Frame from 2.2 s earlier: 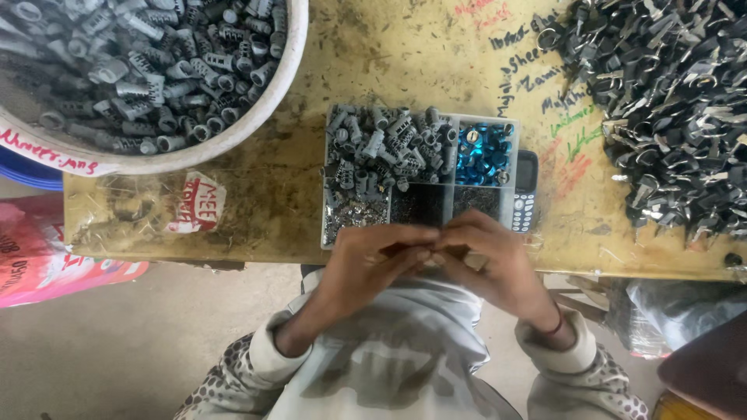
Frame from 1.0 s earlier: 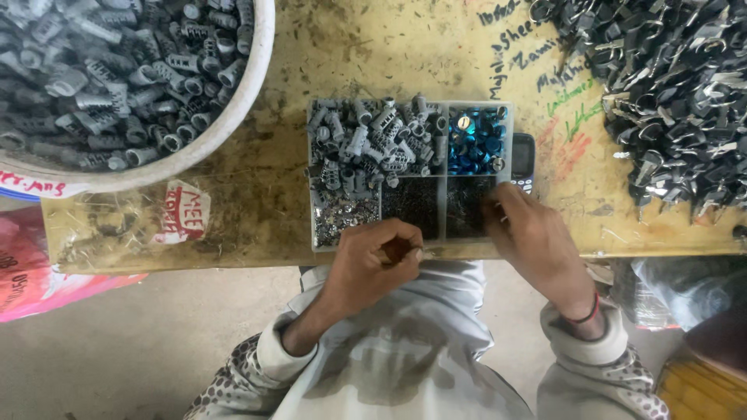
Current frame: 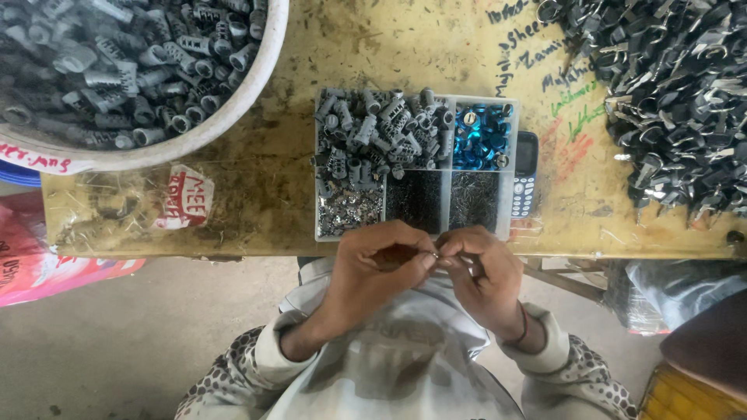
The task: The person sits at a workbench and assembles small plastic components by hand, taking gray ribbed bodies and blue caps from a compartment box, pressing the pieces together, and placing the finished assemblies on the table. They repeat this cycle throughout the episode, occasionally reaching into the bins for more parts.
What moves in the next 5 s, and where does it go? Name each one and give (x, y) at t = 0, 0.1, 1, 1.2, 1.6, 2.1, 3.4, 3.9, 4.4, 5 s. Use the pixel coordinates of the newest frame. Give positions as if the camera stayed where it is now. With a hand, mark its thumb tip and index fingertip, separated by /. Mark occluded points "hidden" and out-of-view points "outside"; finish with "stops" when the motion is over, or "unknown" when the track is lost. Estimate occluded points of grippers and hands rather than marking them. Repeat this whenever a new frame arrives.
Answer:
gray ribbed lock cylinder: hidden hidden hidden hidden (453, 128) (427, 261) (420, 249) (442, 254) (431, 266) (428, 244)
blue cap: hidden hidden hidden hidden hidden hidden (487, 182) (452, 253) (433, 265) (433, 239)
tiny silver metal shutter: (437, 254) (437, 255) (433, 273) (429, 262) (420, 268) (411, 251) hidden hidden hidden hidden
left hand: (425, 259)/(429, 251) (427, 259)/(429, 249) (426, 289)/(431, 289) (421, 274)/(428, 270) (412, 263)/(419, 258) (414, 268)/(403, 267) (412, 261)/(420, 254) (416, 286)/(437, 266) (414, 298)/(430, 273) (433, 253)/(435, 231)
right hand: (444, 250)/(452, 245) (444, 250)/(451, 245) (447, 294)/(446, 278) (467, 204)/(460, 196) (450, 137)/(453, 112) (430, 271)/(429, 247) (482, 188)/(471, 174) (465, 260)/(457, 241) (451, 270)/(454, 253) (645, 70)/(646, 54)

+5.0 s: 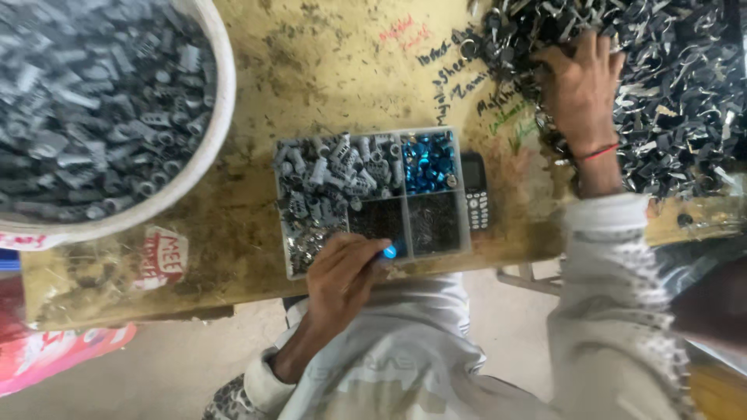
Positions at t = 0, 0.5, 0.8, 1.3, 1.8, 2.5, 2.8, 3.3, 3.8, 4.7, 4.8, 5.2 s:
gray ribbed lock cylinder: (381, 255) (376, 264) (378, 263) (377, 270) (431, 241) (508, 201) (540, 184) (511, 179) stops
blue cap: (389, 251) (387, 263) (387, 263) (386, 270) (406, 267) (457, 229) (480, 212) (519, 182) stops
black-headed keys on ring: hidden hidden hidden (640, 48) (531, 216) (476, 246) (503, 226) (542, 195) stops
left hand: (386, 263)/(383, 242) (375, 266)/(376, 248) (381, 263)/(381, 245) (378, 266)/(380, 247) (389, 262)/(396, 237) (427, 285)/(431, 256) (348, 239)/(345, 226) (326, 250)/(317, 236) (333, 248)/(337, 236) (369, 253)/(372, 243) (371, 258)/(376, 250) (371, 257)/(374, 248)
right hand: (542, 78)/(539, 66) (573, 64)/(567, 59) (552, 79)/(547, 70) (607, 35)/(617, 40) (513, 229)/(505, 209) (441, 276)/(428, 240) (559, 174)/(560, 152) (381, 244)/(380, 228) (384, 245)/(382, 231) (388, 251)/(390, 233) (387, 250)/(384, 229) (437, 235)/(437, 212)

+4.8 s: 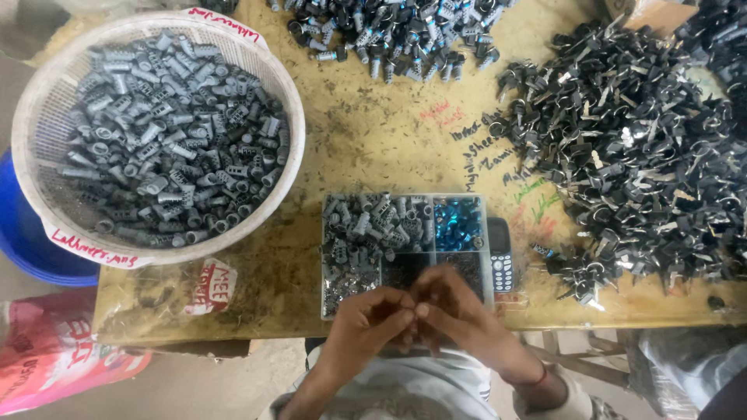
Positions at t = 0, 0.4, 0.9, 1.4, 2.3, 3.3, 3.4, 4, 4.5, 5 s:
gray ribbed lock cylinder: hidden hidden hidden hidden hidden hidden hidden (417, 235) (419, 301) (417, 328)
tiny silver metal shutter: hidden hidden (421, 308) (424, 318) (413, 324) (398, 323) (401, 324) (403, 331) (401, 318) (403, 318)
left hand: (408, 316)/(413, 310) (407, 316)/(410, 307) (416, 309)/(423, 307) (413, 321)/(419, 316) (401, 326)/(404, 322) (395, 322)/(400, 319) (393, 327)/(396, 321) (395, 332)/(400, 332) (394, 319)/(400, 320) (405, 338)/(403, 336)
right hand: (423, 310)/(422, 291) (469, 300)/(469, 278) (435, 318)/(438, 305) (429, 325)/(430, 327) (422, 328)/(422, 326) (411, 321)/(408, 319) (414, 322)/(405, 316) (423, 244)/(422, 233) (427, 298)/(422, 276) (422, 334)/(416, 311)

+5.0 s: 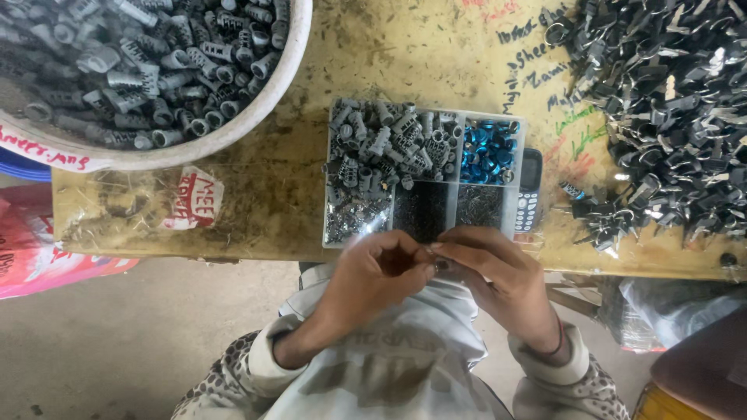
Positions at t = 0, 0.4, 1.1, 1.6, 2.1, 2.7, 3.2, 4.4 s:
gray ribbed lock cylinder: (442, 264) (435, 266) (430, 254) (432, 256) (444, 250) (415, 263) (414, 276) hidden
blue cap: hidden hidden hidden hidden (452, 248) (418, 264) (421, 277) hidden
left hand: (428, 272)/(425, 269) (422, 270)/(415, 265) (422, 255)/(425, 239) (429, 260)/(430, 255) (431, 272)/(437, 256) (432, 279)/(448, 256) (440, 277)/(448, 261) (450, 290)/(468, 268)
right hand: (446, 270)/(445, 246) (449, 269)/(441, 253) (442, 251)/(447, 227) (489, 139)/(494, 128) (465, 248)/(468, 241) (443, 269)/(458, 253) (532, 243)/(531, 222) (494, 297)/(460, 264)

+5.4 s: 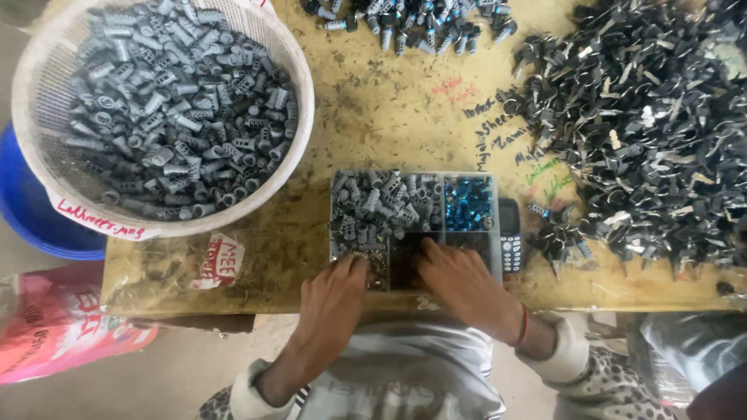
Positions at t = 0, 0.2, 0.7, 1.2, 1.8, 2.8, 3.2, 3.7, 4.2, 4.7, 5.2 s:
tiny silver metal shutter: hidden hidden (396, 276) (427, 266) hidden hidden hidden (430, 281) (433, 284) (423, 297) (425, 282)
left hand: (360, 282)/(361, 273) (370, 276)/(362, 271) (393, 277)/(391, 268) (418, 271)/(420, 261) (419, 274)/(425, 260) (415, 299)/(420, 298) (402, 279)/(406, 277) (422, 283)/(426, 279) (425, 290)/(426, 284) (419, 299)/(422, 299) (419, 285)/(421, 286)
right hand: (433, 284)/(420, 256) (429, 283)/(422, 262) (430, 271)/(427, 257) (438, 273)/(437, 266) (440, 275)/(438, 266) (427, 297)/(422, 271) (473, 265)/(473, 252) (440, 291)/(442, 279) (441, 297)/(445, 284) (436, 222)/(442, 212) (443, 290)/(432, 263)

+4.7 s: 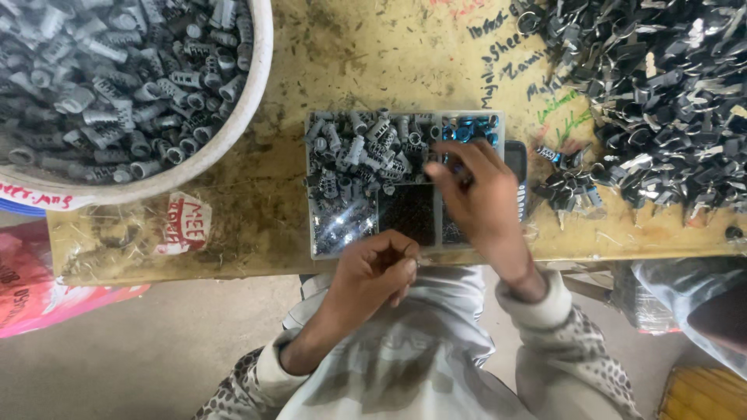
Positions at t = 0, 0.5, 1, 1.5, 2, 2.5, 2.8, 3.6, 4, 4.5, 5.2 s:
gray ribbed lock cylinder: hidden (431, 243) (422, 258) (425, 256) (417, 254) (418, 260) (421, 256) (436, 250) (431, 276) (439, 270) (451, 305)
blue cap: hidden hidden hidden hidden hidden hidden (471, 131) (442, 248) (438, 274) (448, 268) (461, 306)
black-headed keys on ring: hidden hidden hidden hidden hidden hidden hidden hidden hidden (682, 195) (554, 272)
left hand: (413, 264)/(417, 264) (414, 252)/(415, 252) (410, 264)/(405, 263) (409, 259)/(406, 260) (410, 261)/(406, 253) (413, 271)/(416, 262) (413, 263)/(420, 260) (420, 277)/(435, 257) (430, 280)/(433, 259) (440, 277)/(450, 258) (458, 313)/(469, 296)
right hand: (433, 176)/(441, 164) (440, 254)/(428, 226) (441, 252)/(422, 242) (453, 254)/(425, 240) (433, 257)/(425, 244) (463, 134)/(463, 123) (470, 136)/(473, 126) (451, 260)/(444, 243) (461, 269)/(449, 251) (659, 216)/(666, 201) (517, 314)/(472, 284)

